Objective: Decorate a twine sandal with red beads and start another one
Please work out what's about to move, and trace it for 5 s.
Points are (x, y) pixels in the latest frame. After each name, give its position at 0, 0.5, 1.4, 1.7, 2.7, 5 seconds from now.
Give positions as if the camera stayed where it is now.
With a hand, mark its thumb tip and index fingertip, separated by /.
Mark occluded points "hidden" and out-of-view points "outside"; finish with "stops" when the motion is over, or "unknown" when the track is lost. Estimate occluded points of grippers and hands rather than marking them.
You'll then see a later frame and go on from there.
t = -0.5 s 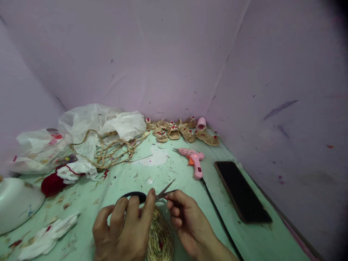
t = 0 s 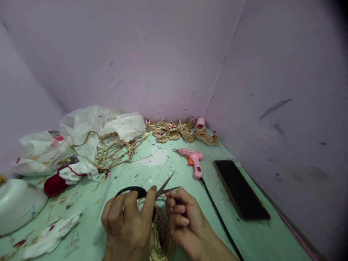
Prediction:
black-handled scissors: (151, 196) (143, 192) (129, 200) (128, 200) (141, 228) (130, 233)
coiled twine sandal sole: (161, 233) (156, 232) (153, 232) (153, 233) (165, 209) (162, 208)
left hand: (147, 206)/(154, 189) (150, 203)/(154, 189) (140, 207)/(137, 200) (140, 202)/(137, 197) (131, 246)/(148, 221) (125, 254)/(129, 252)
right hand: (170, 193)/(173, 193) (177, 180)/(180, 192) (156, 227)/(161, 223) (155, 222)/(157, 209) (166, 202)/(165, 197) (166, 213)/(160, 214)

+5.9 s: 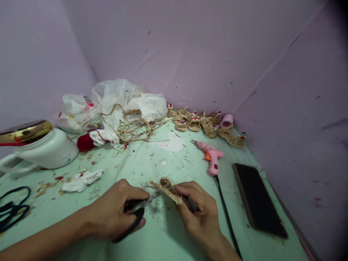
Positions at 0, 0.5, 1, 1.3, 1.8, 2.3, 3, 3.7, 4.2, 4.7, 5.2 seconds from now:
black-handled scissors: (144, 204) (145, 192) (148, 203) (145, 197) (153, 203) (150, 191) (141, 209) (113, 161) stops
coiled twine sandal sole: (175, 194) (175, 191) (177, 191) (178, 196) (180, 191) (180, 192) (193, 185) (181, 190) (177, 189) (183, 199) (182, 203)
left hand: (138, 215)/(145, 214) (140, 195)/(152, 211) (146, 213)/(152, 212) (137, 208)/(150, 193) (145, 216)/(151, 209) (144, 191)/(158, 211) (138, 220)/(146, 215) (169, 186)/(171, 168) (174, 205)/(181, 179) (178, 194)/(181, 192) (176, 196)/(181, 205)
right hand: (179, 196)/(173, 191) (177, 192)/(174, 193) (179, 194)/(174, 191) (177, 192)/(176, 188) (175, 192)/(171, 186) (176, 195)/(171, 193) (192, 177)/(188, 172) (179, 188)/(178, 184) (186, 201)/(176, 198) (199, 187)/(190, 190) (186, 207)/(181, 202)

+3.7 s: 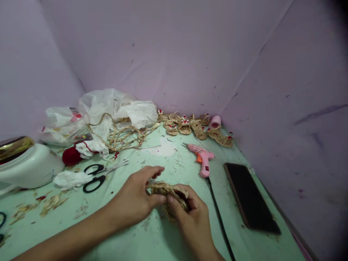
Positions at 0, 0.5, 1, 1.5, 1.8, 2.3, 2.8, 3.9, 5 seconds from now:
coiled twine sandal sole: (171, 197) (166, 197) (173, 207) (171, 211) (172, 224) (170, 226) (167, 232) (156, 225) (148, 217)
left hand: (158, 194)/(161, 175) (163, 215)/(171, 186) (168, 202)/(171, 199) (164, 205)/(170, 213) (165, 216)/(171, 227) (165, 212)/(166, 222) (163, 216)/(165, 218) (154, 210)/(156, 206) (145, 198)/(144, 197)
right hand: (170, 196)/(168, 191) (176, 209)/(165, 206) (187, 193)/(179, 196) (175, 216)/(169, 211) (175, 218)/(172, 227) (177, 214)/(175, 219) (177, 221)/(179, 228) (167, 217)/(166, 214) (159, 233)/(159, 223)

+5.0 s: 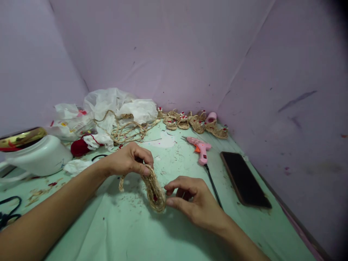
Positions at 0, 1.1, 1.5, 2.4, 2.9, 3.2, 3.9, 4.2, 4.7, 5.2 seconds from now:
coiled twine sandal sole: (154, 189) (166, 204) (170, 204) (169, 211) (164, 223) (162, 228) (161, 242) (158, 242) (167, 192) (176, 186)
left hand: (151, 174)/(150, 174) (164, 186)/(176, 177) (169, 186)/(169, 188) (170, 192)/(168, 189) (171, 196)/(168, 195) (171, 204)/(169, 201) (173, 233)/(171, 223) (171, 227)/(172, 224) (165, 169)/(164, 170) (138, 146)/(148, 137)
right hand: (165, 201)/(164, 195) (178, 186)/(174, 185) (181, 185)/(176, 184) (183, 187)/(170, 186) (183, 193)/(171, 191) (184, 206)/(172, 200) (176, 197)/(171, 200) (196, 171)/(194, 176) (173, 182)/(172, 177) (179, 175)/(179, 174)

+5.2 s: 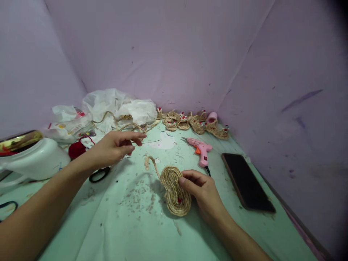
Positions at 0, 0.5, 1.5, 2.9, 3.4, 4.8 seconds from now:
coiled twine sandal sole: (175, 191) (173, 192) (173, 205) (178, 220) (173, 213) (177, 204)
left hand: (137, 149)/(146, 140) (162, 170)/(161, 179) (175, 189)/(173, 190) (173, 205)/(172, 200) (169, 196)/(168, 198) (97, 172)/(100, 173)
right hand: (178, 179)/(178, 177) (176, 181)/(175, 178) (174, 190)/(177, 189) (178, 206)/(178, 205) (176, 202)/(174, 205) (175, 178)/(175, 177)

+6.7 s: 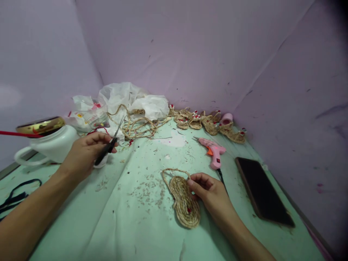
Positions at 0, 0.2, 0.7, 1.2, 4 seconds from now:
black-handled scissors: (113, 143) (118, 147) (136, 162) (154, 201) (127, 140)
left hand: (112, 145)/(112, 141) (110, 146)/(122, 145) (121, 158)/(143, 160) (159, 207)/(161, 210) (126, 144)/(125, 145)
right hand: (186, 180)/(188, 182) (187, 179)/(189, 181) (187, 181)/(189, 181) (192, 185)/(191, 179) (191, 216)/(192, 225)

